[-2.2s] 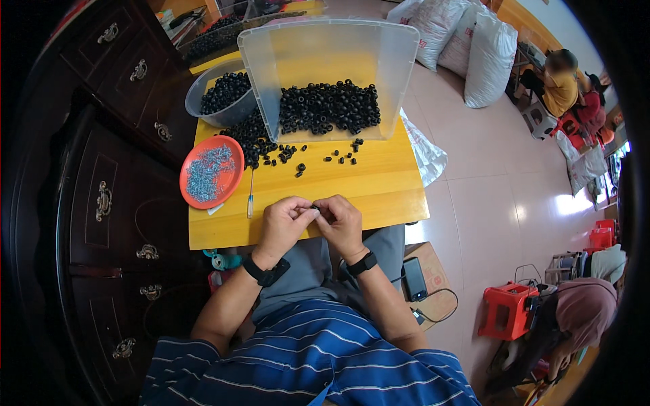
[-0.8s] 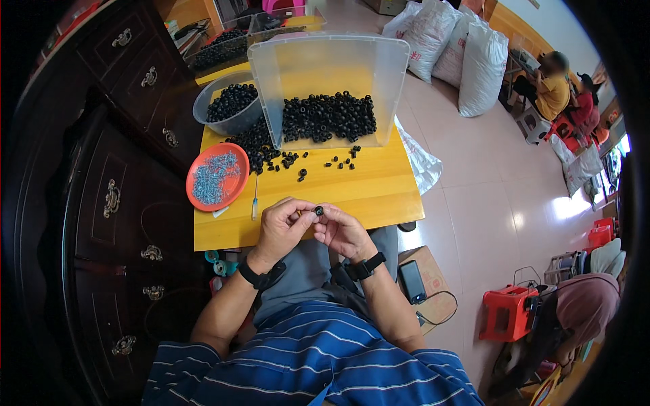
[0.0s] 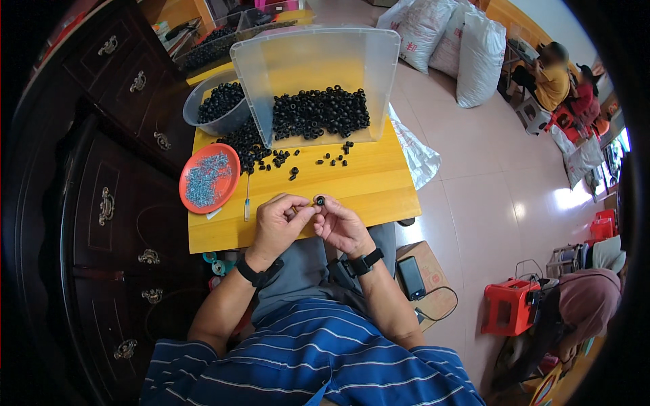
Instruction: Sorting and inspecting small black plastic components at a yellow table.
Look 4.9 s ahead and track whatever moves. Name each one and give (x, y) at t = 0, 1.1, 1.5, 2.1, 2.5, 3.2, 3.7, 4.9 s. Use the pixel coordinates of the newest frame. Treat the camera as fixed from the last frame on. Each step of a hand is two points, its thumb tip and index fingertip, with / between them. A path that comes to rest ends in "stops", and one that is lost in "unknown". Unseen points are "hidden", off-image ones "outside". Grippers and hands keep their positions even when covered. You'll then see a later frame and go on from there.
small black plastic insert: (292, 178) hidden hidden (307, 197) (305, 197) (313, 201) (315, 202) (311, 205)
left hand: (308, 208)/(305, 202) (291, 179)/(285, 173) (291, 181)/(286, 181) (306, 201)/(308, 193) (302, 200)/(302, 195) (309, 204)/(311, 198) (310, 205)/(312, 199) (305, 212)/(305, 205)

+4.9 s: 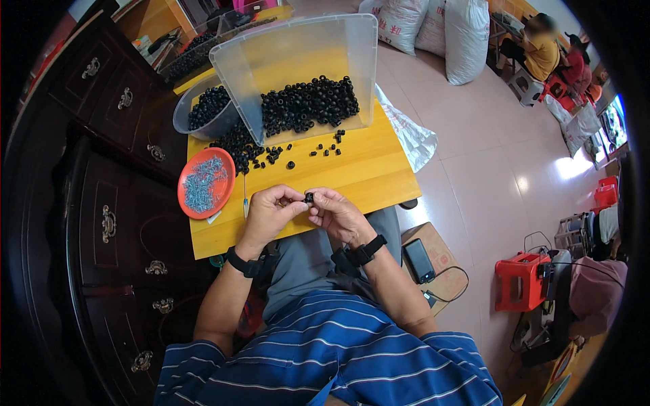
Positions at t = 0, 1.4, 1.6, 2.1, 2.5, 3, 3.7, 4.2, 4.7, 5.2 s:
black plastic ring housing: (309, 198) (313, 213) (315, 216) (308, 218) (299, 222) (265, 203) hidden hidden hidden hidden
small black plastic insert: (308, 198) (312, 213) (314, 216) (307, 218) (299, 222) (265, 203) hidden hidden hidden hidden
black plastic ring housing: (290, 164) (290, 164) (290, 164) (290, 164) (290, 164) (290, 164) (291, 164) (306, 175) (323, 187) (327, 186)
left hand: (303, 206)/(302, 199) (311, 222)/(313, 211) (312, 223)/(314, 214) (308, 224)/(307, 216) (301, 227)/(298, 220) (261, 204)/(263, 198) (222, 180)/(222, 176) (224, 192)/(223, 192) (222, 188)/(222, 190) (213, 175)/(219, 171)
right hand: (318, 194)/(311, 193) (319, 207)/(322, 205) (321, 207)/(323, 206) (314, 212)/(317, 210) (304, 217)/(309, 213) (292, 216)/(297, 215) (296, 168)/(301, 161) (302, 177)/(310, 174) (329, 180)/(319, 184) (331, 180)/(320, 181)

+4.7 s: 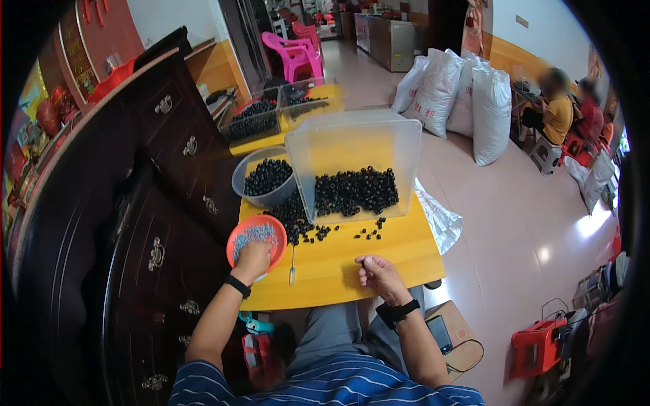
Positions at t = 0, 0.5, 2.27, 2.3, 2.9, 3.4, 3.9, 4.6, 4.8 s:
black plastic ring housing: (364, 264) (367, 264) (352, 273) (352, 274) (352, 271) (354, 268) (359, 261) stops
left hand: (268, 251)/(267, 252) (266, 239)/(271, 236) (339, 273)/(340, 269) (338, 272)/(339, 268) (342, 273)/(344, 269) (344, 270)/(345, 266) (346, 264)/(347, 260) (356, 263)/(357, 258) (353, 266)/(355, 261)
right hand: (367, 258)/(358, 261) (369, 258)/(360, 258) (349, 279)/(349, 269) (349, 280)/(349, 270) (350, 279)/(349, 269) (352, 277)/(351, 265) (354, 269)/(355, 259) stops

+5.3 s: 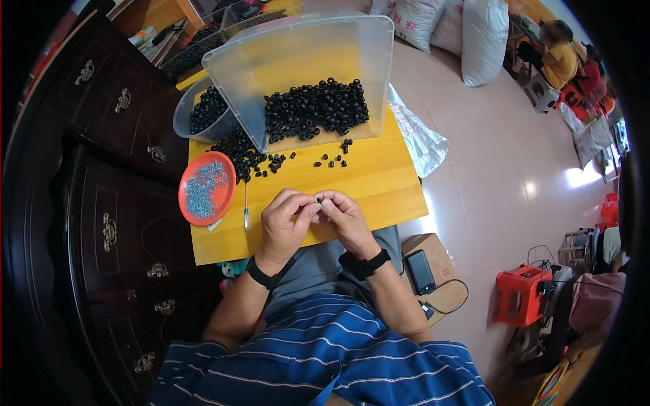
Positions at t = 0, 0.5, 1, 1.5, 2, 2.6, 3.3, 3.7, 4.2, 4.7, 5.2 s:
black plastic ring housing: (319, 201) (312, 205) (321, 205) (339, 197) (338, 198) (305, 206) (305, 210) (306, 213) (301, 213) (301, 215) (302, 222)
small black plastic insert: (325, 157) (325, 157) (325, 157) (325, 157) (303, 176) (280, 197) (290, 210) (301, 213) (299, 213) (300, 216) (301, 222)
left hand: (315, 205)/(313, 203) (307, 206)/(305, 204) (314, 212)/(316, 204) (320, 172)/(320, 161) (318, 157)/(317, 151) (280, 203)/(281, 195) (288, 215)/(288, 208) (294, 219)/(293, 212) (299, 221)/(294, 216) (300, 224)/(294, 218) (304, 232)/(303, 214)
right hand: (324, 200)/(313, 197) (318, 204)/(306, 199) (326, 204)/(312, 200) (348, 195)/(334, 190) (347, 197)/(334, 192) (313, 203)/(302, 200) (313, 207)/(304, 203) (311, 210)/(303, 205) (310, 209)/(305, 208) (311, 210)/(306, 208) (311, 216)/(310, 215)

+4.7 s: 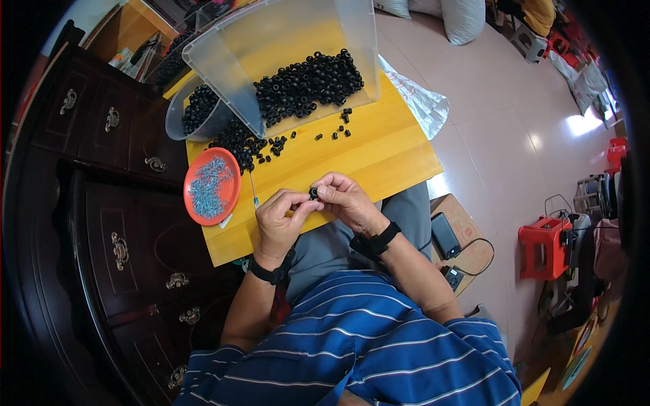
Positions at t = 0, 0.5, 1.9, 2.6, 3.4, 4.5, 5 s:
right hand: (323, 186)/(317, 185) (323, 191)/(323, 191) (321, 188)/(322, 189) (323, 195)/(318, 191) (320, 198)/(318, 194) (323, 195)/(312, 190) (324, 196)/(322, 198)

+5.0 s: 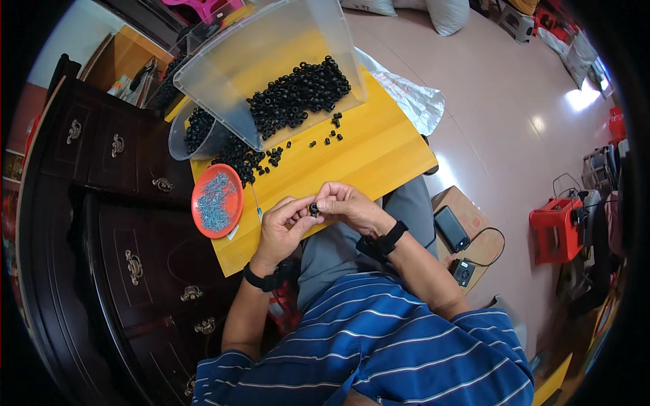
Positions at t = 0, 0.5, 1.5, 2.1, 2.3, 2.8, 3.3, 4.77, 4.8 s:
small black plastic component: (339, 137) (339, 137) (339, 137) (339, 137) (339, 137) (339, 137) (339, 137) (305, 188) (307, 188)
left hand: (315, 218)/(313, 199) (314, 217)/(314, 200) (308, 209)/(310, 198) (307, 219)/(305, 208) (229, 173)/(226, 161) (223, 203)/(222, 200) (236, 204)/(235, 195) (238, 193)/(240, 191) (237, 193)/(240, 192)
right hand: (321, 200)/(320, 202) (319, 200)/(320, 202) (317, 199)/(316, 199) (314, 209)/(316, 211) (327, 186)/(328, 189) (344, 162)/(348, 162) (354, 138)/(357, 129) (315, 182)/(311, 180) (314, 182)/(311, 180)

